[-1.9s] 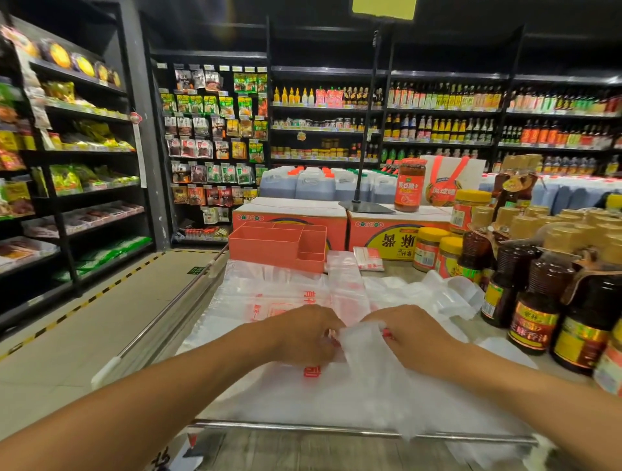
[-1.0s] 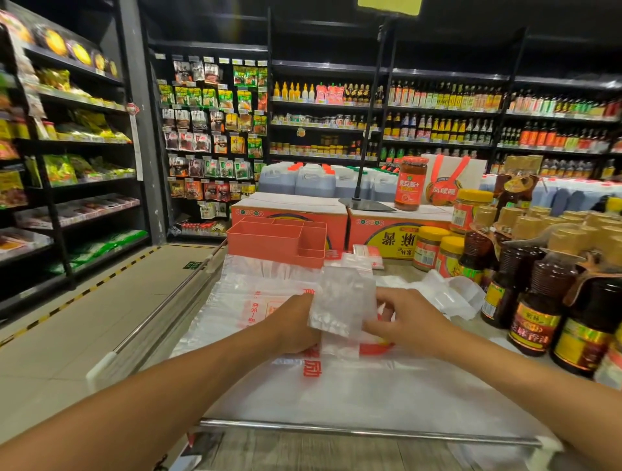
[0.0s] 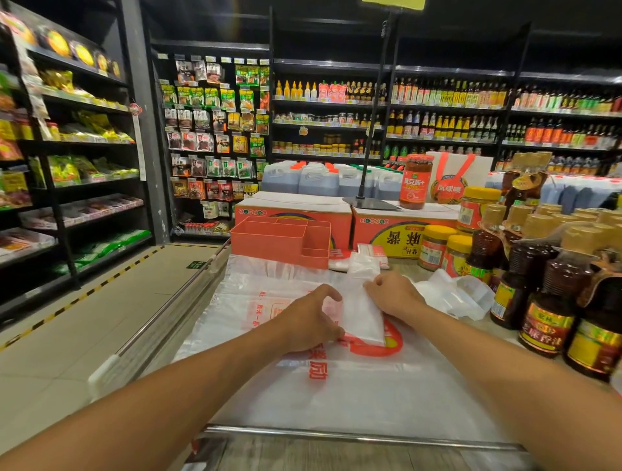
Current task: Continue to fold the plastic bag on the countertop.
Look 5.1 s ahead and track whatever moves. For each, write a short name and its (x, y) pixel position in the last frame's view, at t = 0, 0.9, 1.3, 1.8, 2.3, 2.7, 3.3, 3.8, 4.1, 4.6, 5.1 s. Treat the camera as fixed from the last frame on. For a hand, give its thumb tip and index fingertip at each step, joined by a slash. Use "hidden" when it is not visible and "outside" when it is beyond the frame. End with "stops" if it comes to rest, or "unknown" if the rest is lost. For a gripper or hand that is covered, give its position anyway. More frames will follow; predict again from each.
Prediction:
left hand: (343, 332)/(343, 303) (363, 348)/(365, 320) (361, 350)/(366, 318) (354, 332)/(355, 307) (354, 338)/(357, 309) (344, 325)/(354, 306) (348, 314)/(348, 314) (345, 307)/(348, 309) (347, 323)/(352, 316) (348, 321)/(346, 286) (350, 318)/(345, 271)
right hand: (366, 282)/(376, 301) (370, 267)/(371, 273) (364, 319)/(356, 300) (365, 324)/(356, 300) (368, 338)/(361, 305) (370, 349)/(363, 311) (369, 338)/(361, 321) (377, 314)/(378, 314) (379, 327)/(377, 318) (376, 321)/(379, 314) (371, 319)/(369, 285)

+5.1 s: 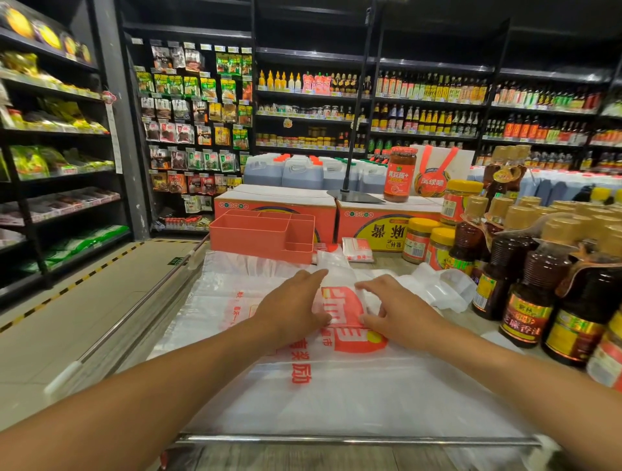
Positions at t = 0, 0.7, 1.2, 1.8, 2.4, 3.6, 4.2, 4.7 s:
left hand: (334, 313)/(329, 265) (328, 318)/(332, 298) (324, 294)/(327, 300) (326, 294)/(325, 288) (324, 306)/(336, 294) (322, 298)/(321, 307) (330, 307)/(324, 272) (333, 312)/(342, 293)
right hand: (355, 314)/(353, 279) (351, 321)/(349, 302) (359, 312)/(349, 295) (355, 304)/(357, 291) (345, 322)/(347, 296) (354, 308)/(355, 308) (355, 304)/(352, 277) (346, 316)/(338, 300)

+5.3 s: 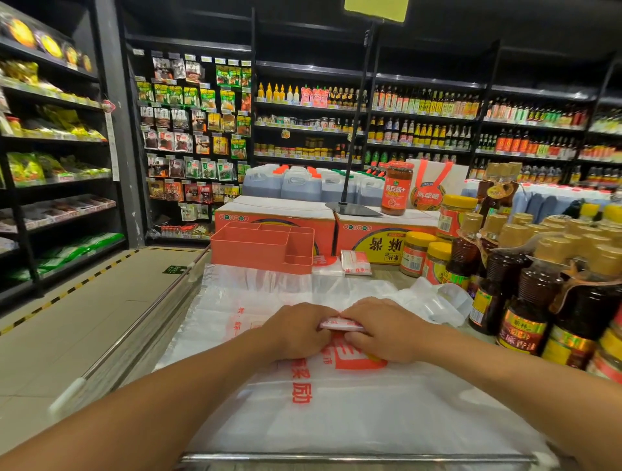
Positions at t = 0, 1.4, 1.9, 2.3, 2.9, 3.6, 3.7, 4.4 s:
white plastic bag with red print: (340, 324) (387, 278) (382, 271) (382, 267) (377, 268) (385, 264) stops
white plastic bag with red print: (338, 366) (338, 366) (338, 366) (338, 366) (338, 366) (334, 357) (333, 357) (323, 328)
left hand: (332, 330)/(341, 325) (332, 330)/(330, 318) (333, 329)/(332, 315) (333, 327)/(334, 311) (331, 326)/(331, 313) (286, 391)/(301, 372) (286, 412)/(298, 369) (258, 376)/(267, 295)
right hand: (346, 334)/(346, 331) (406, 282)/(399, 282) (396, 281)/(387, 282) (392, 281)/(381, 267) (388, 273)/(369, 264) (382, 398)/(368, 369) (383, 382)/(372, 370) (381, 348)/(364, 290)

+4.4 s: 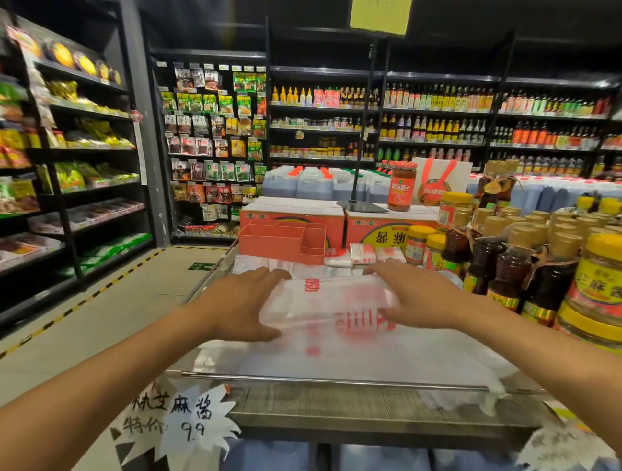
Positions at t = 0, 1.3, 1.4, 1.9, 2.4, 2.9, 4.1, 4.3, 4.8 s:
white plastic bag with red print: (332, 304) (342, 295) (341, 308) (345, 325) (341, 328) (345, 325) (338, 318) (338, 324) (334, 329)
left hand: (282, 332)/(287, 274) (262, 234)/(277, 230) (266, 248)/(281, 240) (306, 295)/(305, 287) (312, 306)/(306, 285) (304, 304)/(299, 284) (307, 305)/(306, 289) (314, 336)/(311, 313) (300, 355)/(308, 341)
right hand: (375, 313)/(363, 271) (388, 250)/(377, 241) (384, 269)/(375, 261) (370, 281)/(362, 269) (348, 299)/(357, 285) (390, 278)/(410, 272) (362, 307)/(360, 287) (364, 345)/(358, 316) (367, 356)/(360, 338)

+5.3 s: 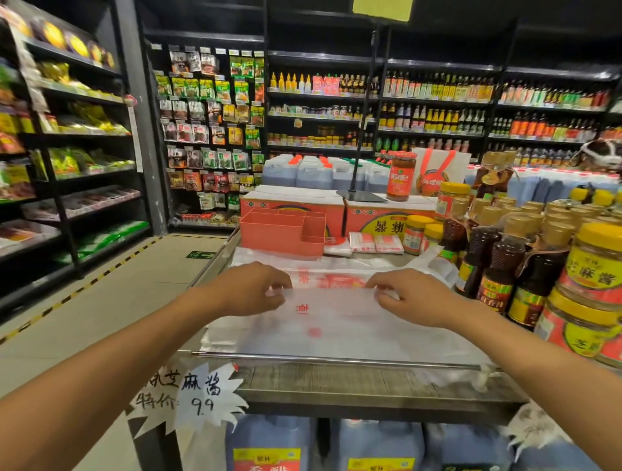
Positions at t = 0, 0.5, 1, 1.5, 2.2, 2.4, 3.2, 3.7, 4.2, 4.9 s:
white plastic bag with red print: (332, 306) (326, 294) (322, 298) (323, 299) (337, 300) (336, 298) (329, 292) (325, 291) (317, 296) (334, 304)
left hand: (282, 295)/(288, 296) (268, 293)/(276, 269) (288, 308)/(303, 294) (300, 322)/(307, 303) (307, 323)/(308, 303) (301, 325)/(308, 305) (281, 295)/(288, 292) (282, 275)/(288, 261) (291, 292)/(295, 290) (302, 307)/(300, 287)
right hand: (376, 292)/(364, 289) (367, 290)/(357, 280) (341, 299)/(332, 285) (333, 328)/(333, 304) (397, 319)/(411, 300) (389, 315)/(402, 294) (368, 305)/(357, 293) (360, 276)/(350, 268) (331, 289)/(328, 272) (365, 316)/(364, 294)

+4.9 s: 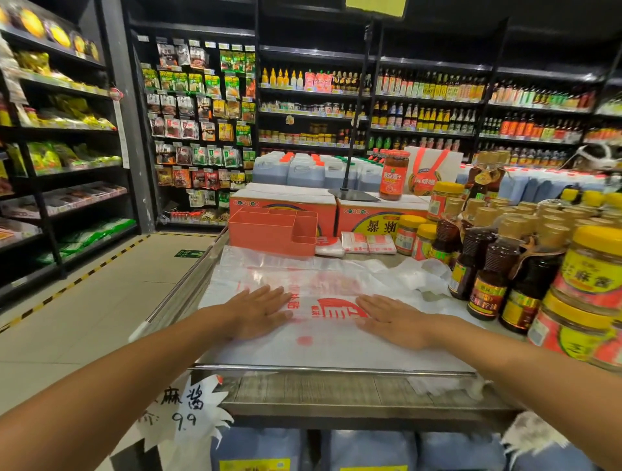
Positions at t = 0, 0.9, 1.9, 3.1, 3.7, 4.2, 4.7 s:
white plastic bag with red print: (326, 308) (324, 299) (315, 290) (301, 304) (292, 277) (304, 201) (319, 124)
left hand: (293, 312)/(290, 290) (293, 314)/(288, 291) (263, 290)/(269, 263) (287, 315)/(287, 291) (281, 288)/(278, 287) (234, 181)/(164, 138) (338, 190)/(325, 183)
right hand: (358, 321)/(357, 297) (372, 312)/(357, 296) (367, 286)/(353, 272) (311, 322)/(310, 295) (297, 298)/(307, 300) (295, 190)/(316, 212) (312, 72)/(310, 85)

